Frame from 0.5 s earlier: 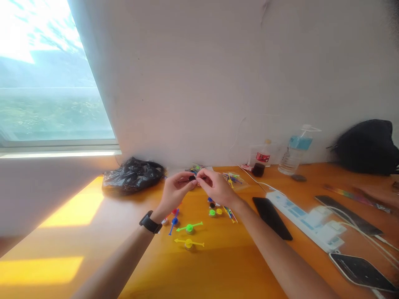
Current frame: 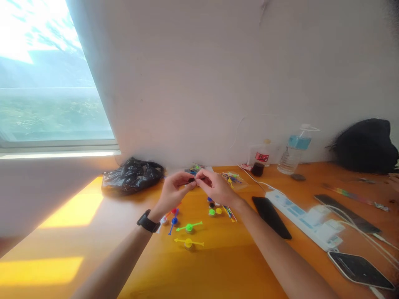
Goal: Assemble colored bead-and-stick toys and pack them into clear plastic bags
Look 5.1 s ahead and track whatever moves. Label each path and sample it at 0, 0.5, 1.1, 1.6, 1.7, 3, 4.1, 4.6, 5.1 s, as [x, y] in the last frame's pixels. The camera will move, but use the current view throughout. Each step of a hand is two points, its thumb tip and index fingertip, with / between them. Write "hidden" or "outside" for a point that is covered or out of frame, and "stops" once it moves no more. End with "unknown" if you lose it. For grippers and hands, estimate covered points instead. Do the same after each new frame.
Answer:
black bead-and-stick toy: [192, 179] [194, 176] [191, 174] [191, 178] [193, 181] hidden [194, 213] stops
green bead-and-stick toy: [189, 227] [189, 227] [189, 227] [189, 227] [189, 227] [184, 222] [188, 219] stops
bunch of red, blue and white bead-and-stick toys: [171, 218] [171, 218] [171, 218] [171, 218] [171, 218] [173, 227] [175, 224] stops
clear plastic bag: hidden hidden hidden hidden hidden hidden hidden [189, 175] [200, 152]
left hand: [195, 183]/[194, 180] [191, 179]/[192, 174] [190, 176]/[190, 176] [194, 180]/[193, 180] [197, 183]/[196, 184] [188, 190]/[195, 201] [190, 201]/[188, 200] [189, 197]/[187, 199] [199, 191]/[199, 173]
right hand: [196, 179]/[198, 184] [199, 174]/[199, 177] [211, 163]/[198, 170] [195, 179]/[194, 167] [192, 183]/[189, 177] [185, 229]/[180, 217] [187, 181]/[184, 178] [184, 178]/[182, 178] [209, 175]/[197, 166]

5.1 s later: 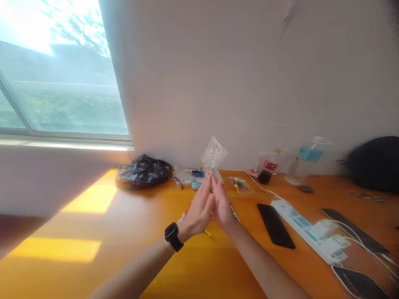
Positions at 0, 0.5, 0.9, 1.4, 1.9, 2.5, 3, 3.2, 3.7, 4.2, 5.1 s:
clear plastic bag: [213, 158] [240, 174] [247, 195] [203, 256] [201, 253] [207, 264] [214, 271] [215, 273] [213, 288] outside [173, 248]
left hand: [212, 195]/[211, 177] [250, 266]/[232, 218] outside/[236, 249] [198, 254]/[189, 227] [193, 253]/[193, 241] [181, 247]/[176, 225] [191, 256]/[192, 260] [186, 253]/[189, 254] [182, 259]/[189, 260] [179, 272]/[187, 272] [161, 229]/[173, 222]
right hand: [221, 180]/[208, 170] [248, 207]/[229, 186] [249, 233]/[232, 207] [230, 272]/[228, 259] [228, 267]/[232, 268] [242, 264]/[241, 261] [255, 262]/[251, 251] [251, 282]/[248, 269] outside/[238, 275] outside [212, 265]/[205, 252]

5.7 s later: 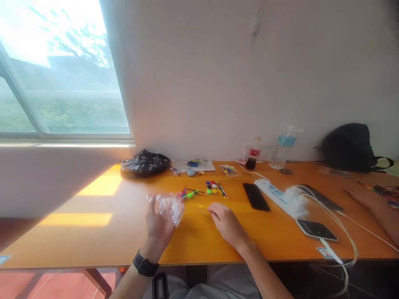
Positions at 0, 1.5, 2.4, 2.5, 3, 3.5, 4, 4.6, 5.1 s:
black bead-and-stick toy: [196, 191] hidden [207, 224] [203, 232] [203, 241] [200, 232] [196, 233] [196, 227] [196, 221]
green bead-and-stick toy: [191, 194] [191, 194] [202, 216] [196, 225] [197, 226] [197, 217] [191, 223] [190, 218] [194, 217]
yellow bead-and-stick toy: [203, 208] [176, 217] [183, 222] [184, 222] [181, 221] [187, 223] [184, 221] hidden hidden
clear plastic bag: [168, 208] [175, 216] [185, 222] [185, 223] [179, 219] [187, 220] [184, 219] [186, 221] [195, 222]
left hand: [158, 194]/[168, 195] [169, 201]/[179, 199] [176, 204]/[185, 202] [177, 205]/[187, 202] [172, 204]/[181, 197] [179, 208]/[183, 197] [175, 207]/[182, 196] [185, 210]/[195, 203] [186, 208]/[199, 210]

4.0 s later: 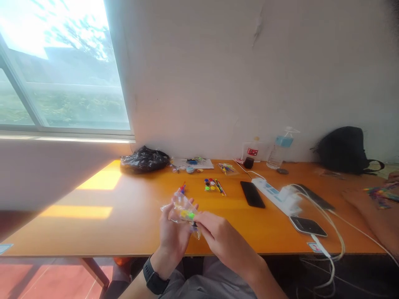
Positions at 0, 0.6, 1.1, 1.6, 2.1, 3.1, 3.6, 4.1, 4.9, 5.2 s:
black bead-and-stick toy: [195, 226] [195, 220] [195, 215] [215, 210] [212, 213] hidden hidden hidden hidden hidden
green bead-and-stick toy: [191, 216] [189, 211] [193, 210] [213, 208] [211, 209] [200, 202] [206, 204] [211, 209] [219, 218] [217, 217]
yellow bead-and-stick toy: [183, 214] hidden hidden hidden hidden [202, 199] hidden hidden hidden hidden
bunch of red, blue and white bead-and-stick toys: [181, 190] [181, 190] [181, 190] [183, 191] [189, 190] [194, 220] [200, 213] [199, 201] [214, 210] [217, 204]
clear plastic bag: [184, 213] [186, 215] [194, 216] [215, 207] [213, 211] [199, 207] [204, 207] [203, 203] [216, 210] [205, 204]
left hand: [175, 201]/[182, 192] [184, 204]/[194, 198] [186, 203]/[198, 205] [192, 195]/[188, 190] [194, 195]/[193, 200] [201, 221]/[200, 233] [196, 213]/[200, 221] [202, 202]/[206, 197] [208, 203]/[211, 209] [204, 191]/[209, 194]
right hand: [198, 225]/[192, 233] [199, 226]/[188, 225] [209, 214]/[202, 215] [224, 201]/[222, 205] [225, 205]/[219, 205] [209, 221]/[201, 221] [205, 224]/[197, 220] [209, 213]/[203, 210] [225, 191]/[225, 189] [205, 214]/[210, 186]

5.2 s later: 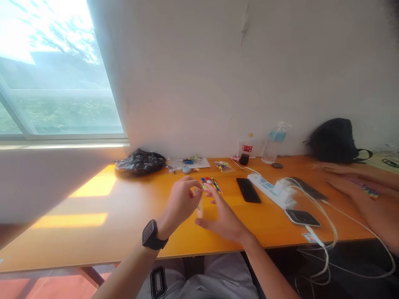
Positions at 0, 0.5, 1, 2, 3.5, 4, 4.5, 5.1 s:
green bead-and-stick toy: [213, 215] [210, 214] [205, 214] [209, 213] [216, 206] [211, 207] [211, 211] [208, 222]
bunch of red, blue and white bead-and-stick toys: [212, 202] [216, 193] [209, 198] [203, 207] [208, 199] [204, 199] [202, 207] [197, 216]
clear plastic bag: [201, 203] [214, 209] [207, 203] [207, 206] [211, 195] [207, 195] [205, 205] [201, 215]
left hand: [199, 190]/[204, 193] [202, 207]/[198, 188] [200, 212]/[195, 215] [198, 211]/[199, 212] unknown
right hand: [201, 213]/[205, 185] [214, 196]/[208, 189] [216, 190]/[214, 188] [214, 195]/[218, 180] [220, 195]/[219, 198] [218, 196]/[217, 201] [212, 197]/[211, 202] [210, 200]/[209, 195]

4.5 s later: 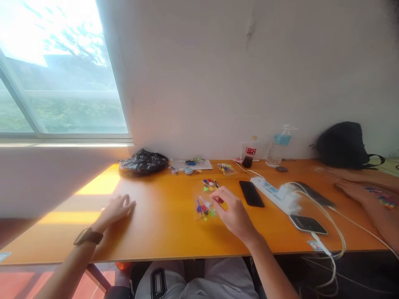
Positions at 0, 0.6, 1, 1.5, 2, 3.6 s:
black bead-and-stick toy: hidden hidden hidden [200, 233] [196, 233] [195, 244]
green bead-and-stick toy: [213, 213] [209, 223] [206, 239] [207, 235] [203, 235] [204, 247]
yellow bead-and-stick toy: hidden [203, 228] [199, 245] [201, 240] [197, 239] [197, 252]
bunch of red, blue and white bead-and-stick toys: [203, 208] [198, 217] [195, 230] [196, 225] [193, 225] [191, 237]
clear plastic bag: [206, 207] [202, 217] [199, 228] [200, 225] [196, 226] [197, 240]
right hand: [213, 199]/[212, 204] [211, 202]/[211, 196] [209, 202]/[209, 203] [215, 199]/[212, 203] [203, 209]/[202, 202] [203, 214]/[199, 218]

